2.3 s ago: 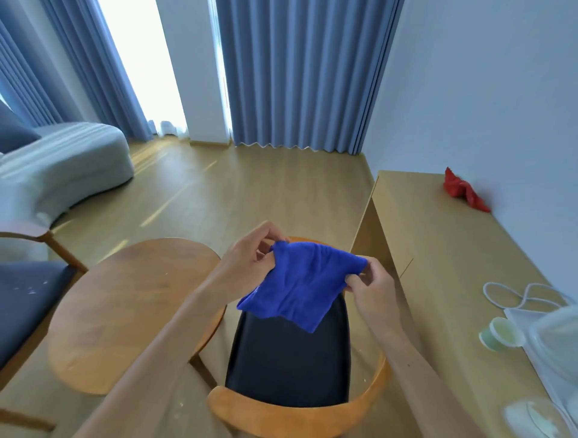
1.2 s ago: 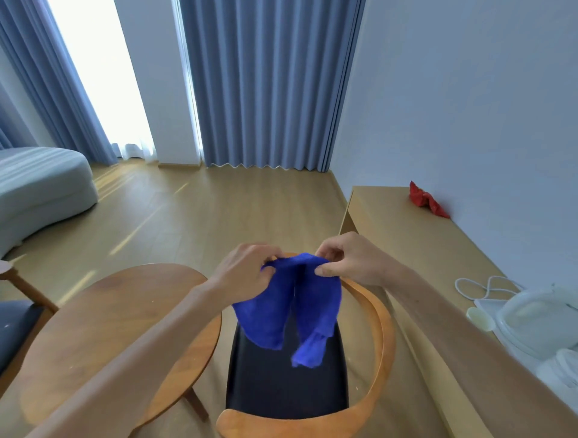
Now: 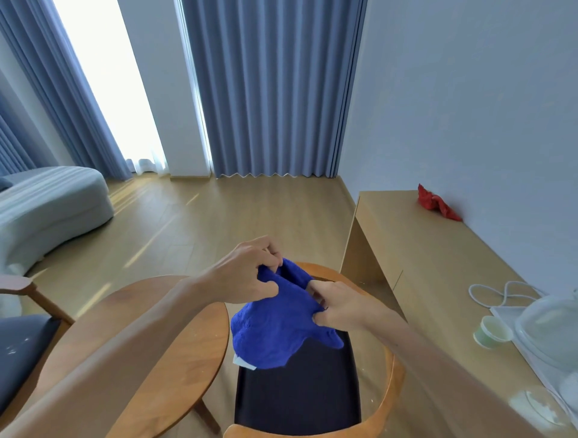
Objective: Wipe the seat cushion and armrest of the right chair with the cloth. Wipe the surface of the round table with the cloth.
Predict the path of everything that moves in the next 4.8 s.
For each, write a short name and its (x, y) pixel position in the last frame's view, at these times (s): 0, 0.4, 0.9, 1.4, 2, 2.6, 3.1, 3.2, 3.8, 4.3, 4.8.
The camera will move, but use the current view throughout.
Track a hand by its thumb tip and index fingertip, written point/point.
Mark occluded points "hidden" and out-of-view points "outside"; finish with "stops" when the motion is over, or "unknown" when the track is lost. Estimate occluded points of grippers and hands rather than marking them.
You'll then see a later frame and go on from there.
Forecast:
blue cloth: (278, 321) (274, 318) (276, 330) (290, 331) (270, 321) (145, 338) (43, 410) (63, 404) (135, 360) (150, 361) (214, 306)
left hand: (267, 285)/(258, 278) (254, 284)/(253, 283) (250, 305)/(235, 296) (253, 300)/(246, 306) (239, 296)/(236, 293) (122, 331)/(118, 316) (41, 387)/(48, 371) (59, 386)/(68, 371) (90, 365)/(95, 365) (116, 366)/(123, 355) (134, 354)/(143, 350)
right hand: (315, 315)/(309, 306) (305, 310)/(303, 312) (293, 299)/(289, 305) (309, 305)/(304, 297) (280, 282)/(287, 290) (156, 327)/(134, 304) (53, 407)/(53, 375) (75, 395)/(71, 374) (151, 347)/(156, 328) (128, 372)/(147, 358) (205, 308)/(215, 297)

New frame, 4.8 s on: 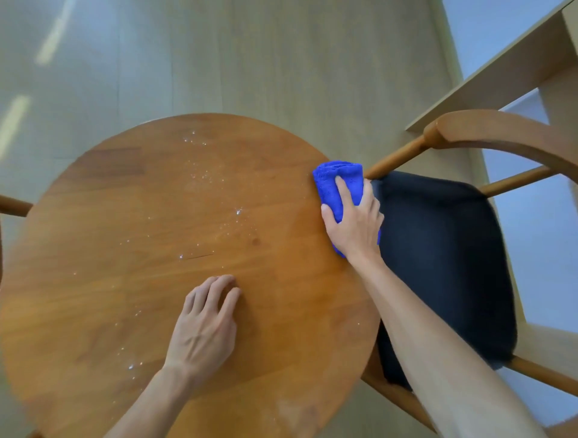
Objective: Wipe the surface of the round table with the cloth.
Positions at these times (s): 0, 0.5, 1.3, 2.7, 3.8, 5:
blue cloth: (343, 199) (357, 243) (294, 244) (283, 326) (226, 340) (96, 339)
left hand: (222, 311)/(230, 292) (243, 326)/(239, 292) (242, 325)/(239, 291) (302, 330)/(291, 291) (236, 335)/(227, 300) (115, 347)/(92, 311)
right hand: (325, 203)/(339, 178) (339, 254)/(348, 224) (272, 263)/(284, 232) (349, 283)/(349, 261) (281, 307)/(286, 278) (279, 308)/(290, 277)

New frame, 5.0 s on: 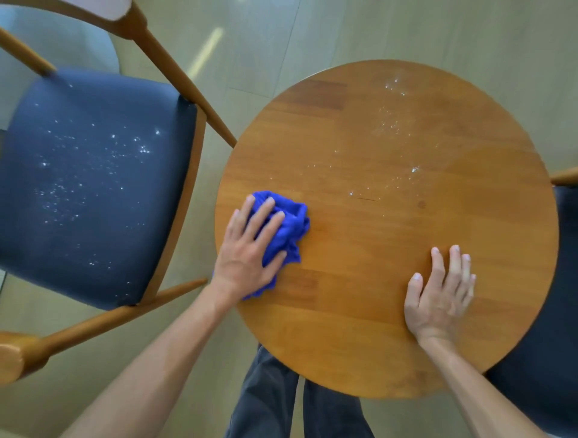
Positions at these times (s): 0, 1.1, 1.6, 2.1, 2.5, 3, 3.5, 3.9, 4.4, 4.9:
blue cloth: (274, 235) (282, 248) (350, 264) (335, 271) (384, 157) (428, 189) (377, 243) (329, 237) (300, 126) (405, 91)
left hand: (283, 247)/(277, 213) (285, 263)/(289, 227) (376, 278)/(354, 244) (264, 215)/(255, 187) (266, 218)/(255, 189) (268, 217)/(256, 189) (268, 217)/(254, 189) (266, 217)/(254, 189) (266, 218)/(255, 190) (267, 219)/(253, 196)
right hand: (423, 275)/(442, 251) (422, 274)/(440, 252) (423, 274)/(439, 253) (298, 281)/(310, 248) (355, 167)/(367, 131) (406, 212)/(417, 174) (374, 266)/(363, 236) (320, 258)/(317, 226) (280, 146)/(287, 118) (386, 102)/(403, 72)

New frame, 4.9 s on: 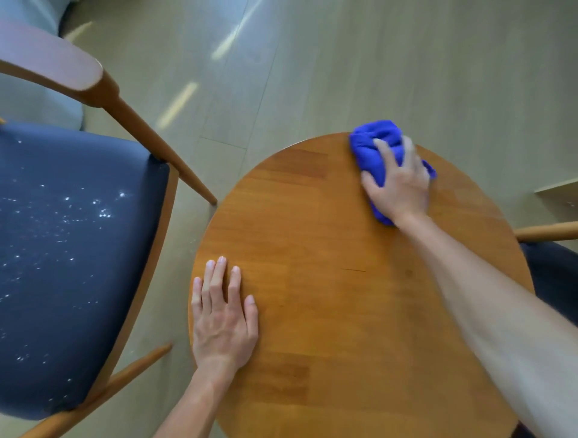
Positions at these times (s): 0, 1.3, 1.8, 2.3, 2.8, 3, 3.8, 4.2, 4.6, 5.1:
blue cloth: (384, 164) (485, 267) (515, 318) (374, 405) outside outside (265, 361) (267, 233) (382, 392) outside
left hand: (248, 296)/(232, 269) (301, 269)/(279, 237) (300, 268)/(281, 234) (359, 326)/(344, 287) outside/(436, 436) outside (285, 374)/(285, 335) (283, 245)/(278, 210) (369, 384)/(368, 349) (311, 341)/(298, 300)
right hand: (366, 173)/(379, 145) (458, 269)/(480, 246) (483, 318)/(507, 296) (412, 400)/(413, 361) (463, 381)/(482, 356) (465, 381)/(485, 357) (336, 343)/(342, 308) (334, 344)/(340, 309) (390, 383)/(387, 342) outside

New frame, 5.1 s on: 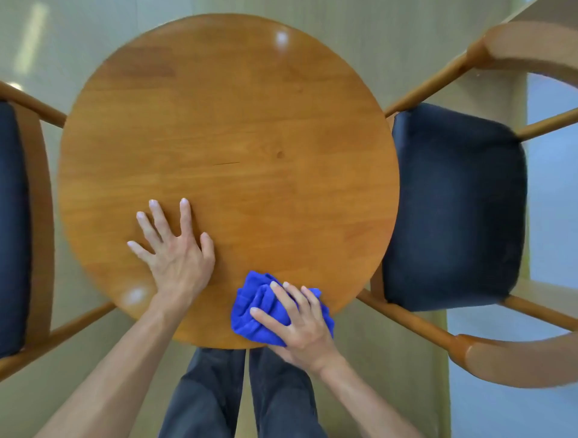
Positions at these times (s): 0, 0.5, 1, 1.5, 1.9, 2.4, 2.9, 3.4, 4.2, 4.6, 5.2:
blue cloth: (274, 312) (347, 235) (353, 168) (215, 48) (235, 66) (259, 129) (352, 195) (189, 240) (167, 281) (210, 299) (260, 290)
left hand: (203, 236)/(181, 204) (234, 232)/(186, 198) (211, 211)/(154, 165) (212, 208)/(157, 163) (211, 210)/(157, 165) (209, 210)/(153, 164) (189, 221)/(146, 167) (240, 265)/(203, 226) (190, 296)/(181, 260) (215, 320)/(226, 286) (272, 297)/(263, 266)
right hand: (262, 325)/(257, 300) (322, 238)/(346, 215) (334, 173)/(357, 147) (185, 64)/(209, 23) (227, 93)/(230, 57) (238, 138)/(260, 113) (327, 197)/(356, 182) (287, 235)/(292, 214) (298, 237)/(304, 211) (295, 239)/(302, 212) (286, 268)/(284, 247)

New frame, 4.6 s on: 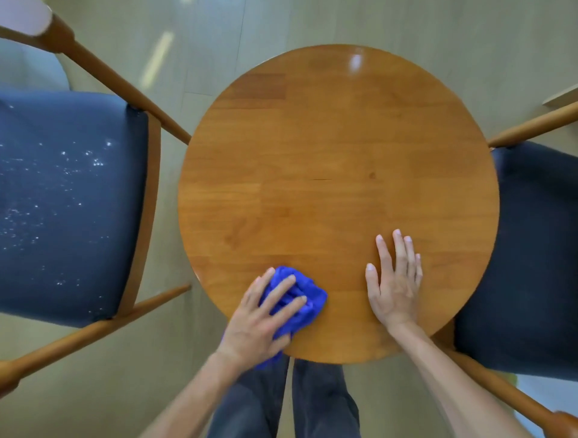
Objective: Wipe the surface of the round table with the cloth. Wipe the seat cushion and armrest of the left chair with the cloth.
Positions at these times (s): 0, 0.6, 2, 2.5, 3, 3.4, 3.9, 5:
blue cloth: (284, 307) (337, 308) hidden hidden hidden hidden hidden hidden
left hand: (284, 328)/(300, 297) (349, 318)/(341, 285) unknown
right hand: (373, 263)/(381, 237) (366, 291)/(363, 270) outside/(328, 141) unknown

